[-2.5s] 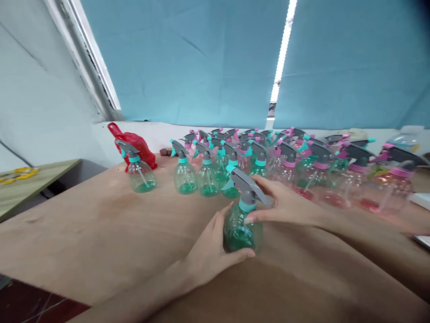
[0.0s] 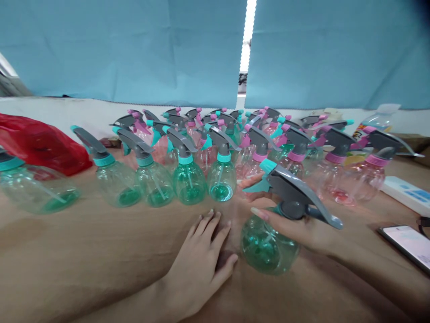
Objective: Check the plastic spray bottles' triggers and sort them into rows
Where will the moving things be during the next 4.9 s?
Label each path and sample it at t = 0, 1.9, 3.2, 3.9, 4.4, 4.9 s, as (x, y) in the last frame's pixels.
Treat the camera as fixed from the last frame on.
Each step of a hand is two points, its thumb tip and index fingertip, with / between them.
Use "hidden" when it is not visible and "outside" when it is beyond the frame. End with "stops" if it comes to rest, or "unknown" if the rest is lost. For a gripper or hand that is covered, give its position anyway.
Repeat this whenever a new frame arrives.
right hand: (253, 206)/(249, 201) (266, 212)/(249, 205) (253, 207)/(251, 210) (261, 213)/(255, 218) (265, 212)/(274, 224) unknown

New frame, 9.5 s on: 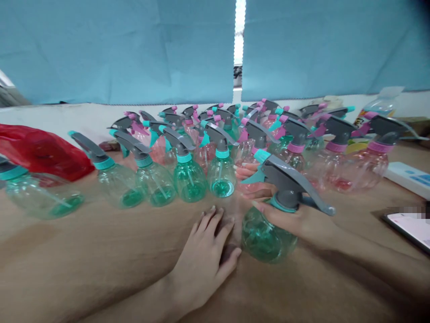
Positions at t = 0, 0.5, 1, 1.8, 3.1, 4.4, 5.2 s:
green spray bottle with grey and teal trigger: (274, 220) (274, 219) (274, 219) (275, 220) (109, 271) (80, 187) (80, 187)
green spray bottle with grey and teal trigger: (116, 179) (116, 179) (116, 179) (116, 179) (116, 179) (119, 188) (98, 219)
left hand: (235, 250)/(234, 222) (235, 250)/(234, 222) (234, 248)/(234, 221) (235, 247)/(235, 220) (121, 298)/(92, 249) (87, 206)/(67, 190) (96, 253)/(72, 216)
right hand: (252, 203)/(243, 198) (253, 202)/(245, 201) (264, 205)/(253, 205) (255, 203)/(237, 182) outside/(40, 255) (90, 159)/(101, 144) (40, 196)/(56, 171)

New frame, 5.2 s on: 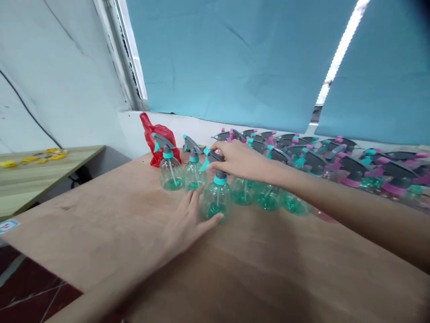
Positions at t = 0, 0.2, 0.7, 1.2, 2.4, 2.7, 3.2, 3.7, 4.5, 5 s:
green spray bottle with grey and teal trigger: (217, 192) (229, 208) (302, 233) (372, 247) (384, 233) (388, 232) (389, 234) stops
left hand: (219, 214)/(206, 185) (236, 232)/(222, 195) (322, 268)/(296, 212) (412, 298)/(362, 228) (338, 278)/(324, 236) (337, 278)/(322, 236) (336, 276)/(321, 236) stops
right hand: (211, 165)/(210, 153) (224, 176)/(222, 165) (346, 241)/(308, 194) (390, 212)/(377, 205) (381, 205)/(375, 200) (382, 202)/(372, 196) (381, 203)/(376, 201) unknown

